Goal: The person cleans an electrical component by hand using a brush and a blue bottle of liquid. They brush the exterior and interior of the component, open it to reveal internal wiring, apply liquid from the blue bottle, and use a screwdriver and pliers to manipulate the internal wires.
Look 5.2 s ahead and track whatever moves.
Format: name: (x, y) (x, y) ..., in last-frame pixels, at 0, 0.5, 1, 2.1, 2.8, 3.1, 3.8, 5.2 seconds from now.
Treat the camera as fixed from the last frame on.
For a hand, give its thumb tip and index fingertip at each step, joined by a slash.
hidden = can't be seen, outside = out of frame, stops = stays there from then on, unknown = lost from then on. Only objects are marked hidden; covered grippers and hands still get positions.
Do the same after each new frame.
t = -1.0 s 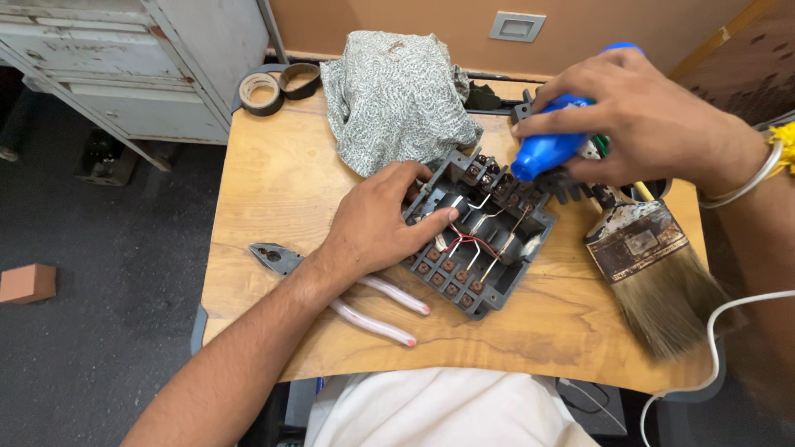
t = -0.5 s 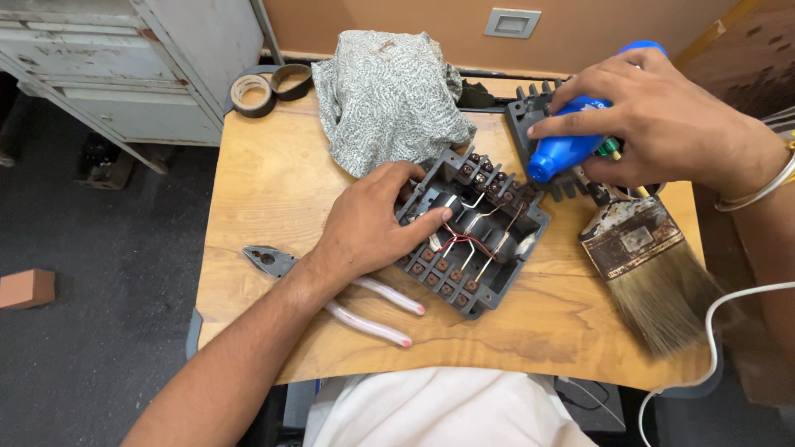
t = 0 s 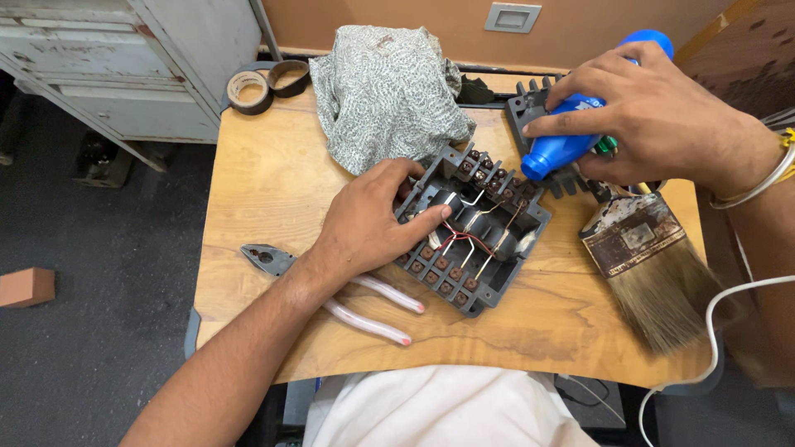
blue plastic bottle: (593, 107) (594, 101) (590, 104) (591, 102) (585, 112) (582, 113) (574, 118) (607, 117)
right hand: (584, 169)/(538, 138) (589, 164)/(540, 135) (581, 167)/(533, 139) (584, 163)/(535, 138) (586, 172)/(533, 143) (573, 174)/(529, 147) (576, 174)/(527, 143) (604, 180)/(549, 142)

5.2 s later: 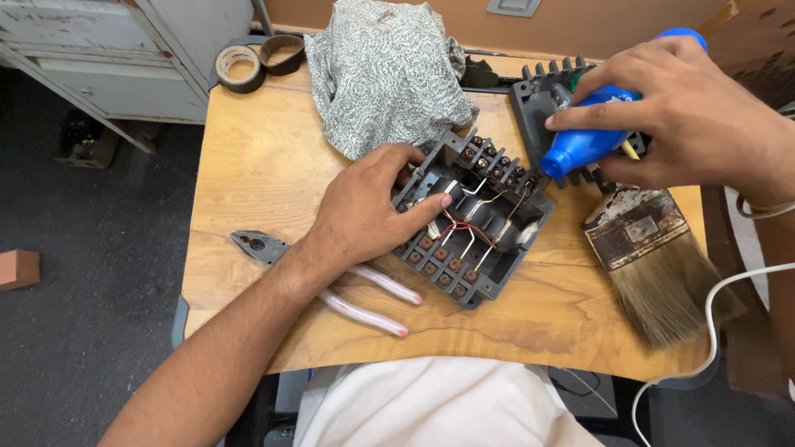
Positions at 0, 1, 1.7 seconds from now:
blue plastic bottle: (619, 106) (603, 119) (716, 97)
left hand: (441, 203)/(415, 165) (442, 203)/(416, 165) (400, 314)/(461, 140)
right hand: (611, 171)/(556, 130) (602, 182)/(548, 143) (683, 167)/(722, 45)

